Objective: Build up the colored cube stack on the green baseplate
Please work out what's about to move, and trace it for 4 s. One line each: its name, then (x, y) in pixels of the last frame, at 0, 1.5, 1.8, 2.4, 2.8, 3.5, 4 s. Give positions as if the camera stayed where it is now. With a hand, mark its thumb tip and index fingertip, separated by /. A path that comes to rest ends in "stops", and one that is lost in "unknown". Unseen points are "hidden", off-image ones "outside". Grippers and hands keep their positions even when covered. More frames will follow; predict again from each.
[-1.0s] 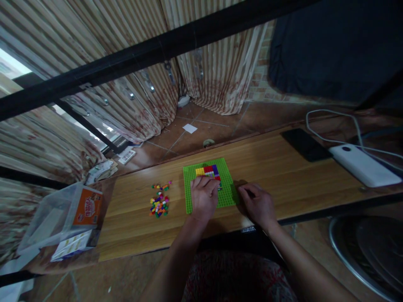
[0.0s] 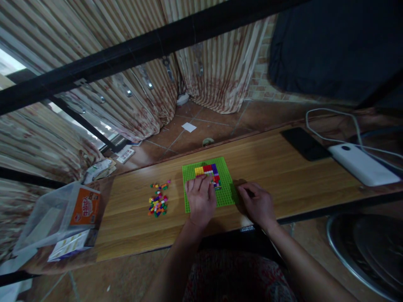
small white brick: hidden hidden hidden hidden (208, 194) (217, 183) (218, 183)
left hand: (212, 185)/(214, 177) (162, 207)/(164, 202) (162, 207)/(164, 203) (168, 200)/(171, 202) (212, 193)/(216, 193) (219, 185)/(221, 184) (219, 185)/(220, 186)
right hand: (240, 188)/(239, 190) (240, 191)/(241, 191) (239, 191)/(241, 191) (239, 189)/(239, 191) (240, 188)/(239, 191) (240, 188)/(238, 191) (223, 181)/(222, 184)

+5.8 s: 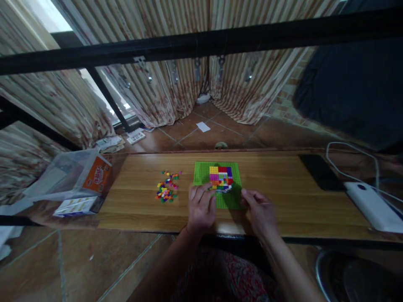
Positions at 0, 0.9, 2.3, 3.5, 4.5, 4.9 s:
small toy brick: hidden hidden hidden hidden (205, 199) (225, 183)
left hand: (214, 197)/(218, 194) (165, 211)/(164, 204) (166, 209)/(166, 204) (168, 206)/(168, 202) (204, 201)/(209, 197) (225, 184)/(228, 184)
right hand: (243, 190)/(242, 197) (176, 199)/(173, 202) (233, 186)/(235, 186) (246, 207)/(246, 206) (244, 206)/(240, 207) (245, 207)/(240, 207)

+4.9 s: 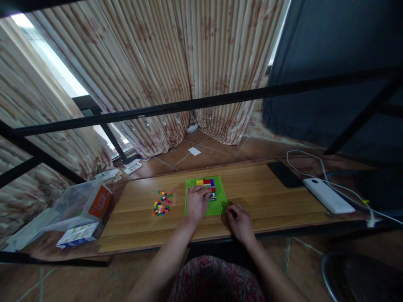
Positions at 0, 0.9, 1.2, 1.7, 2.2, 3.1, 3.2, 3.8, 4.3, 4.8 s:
small green brick: hidden hidden hidden hidden hidden (203, 193) (205, 192) (210, 189) (209, 190) hidden
left hand: (209, 193)/(212, 193) (212, 195)/(214, 196) (210, 195)/(213, 193) (156, 199)/(159, 194) (158, 195)/(161, 195) (203, 196)/(206, 194) (205, 195)/(208, 191) (209, 194)/(213, 187) (209, 194)/(212, 187) (208, 198)/(213, 193)

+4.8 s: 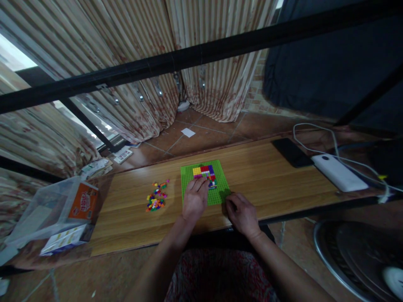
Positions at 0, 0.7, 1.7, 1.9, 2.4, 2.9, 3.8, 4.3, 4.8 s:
small orange brick: hidden hidden hidden hidden (202, 186) (210, 180) hidden hidden hidden
left hand: (207, 189)/(211, 182) (196, 187)/(202, 178) (151, 189)/(156, 185) (152, 188)/(156, 187) (202, 190)/(204, 191) (212, 185)/(211, 186) (212, 186)/(212, 189) (171, 201)/(175, 199) (149, 216)/(151, 212)

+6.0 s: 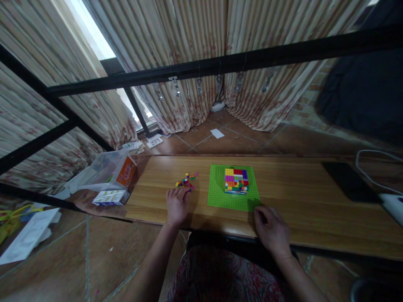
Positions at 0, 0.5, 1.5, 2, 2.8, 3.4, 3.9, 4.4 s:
small red brick: hidden (225, 215) (242, 191) (240, 186) (241, 184) hidden hidden hidden
left hand: (188, 192)/(191, 191) (224, 218)/(224, 211) (216, 213)/(220, 210) (213, 212)/(217, 210) (220, 199)/(221, 199) (239, 184)/(241, 186) (237, 185)/(240, 185) (234, 192)/(242, 186)
right hand: (257, 212)/(254, 211) (229, 216)/(227, 214) (243, 193)/(242, 191) (241, 186)/(241, 187) (244, 190)/(238, 189) (268, 203)/(262, 200) (266, 204)/(259, 201) (265, 206)/(258, 202)

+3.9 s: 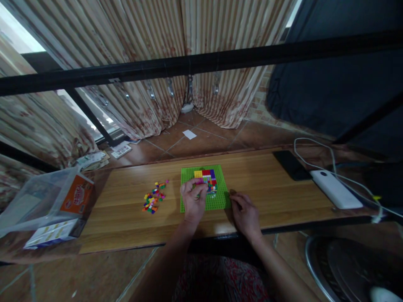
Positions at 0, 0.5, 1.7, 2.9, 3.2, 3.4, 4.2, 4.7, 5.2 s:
left hand: (206, 188)/(209, 187) (205, 195)/(211, 187) (153, 217)/(155, 208) (204, 188)/(207, 183) (203, 187)/(208, 181) (203, 186)/(209, 183) (207, 187)/(208, 189) stops

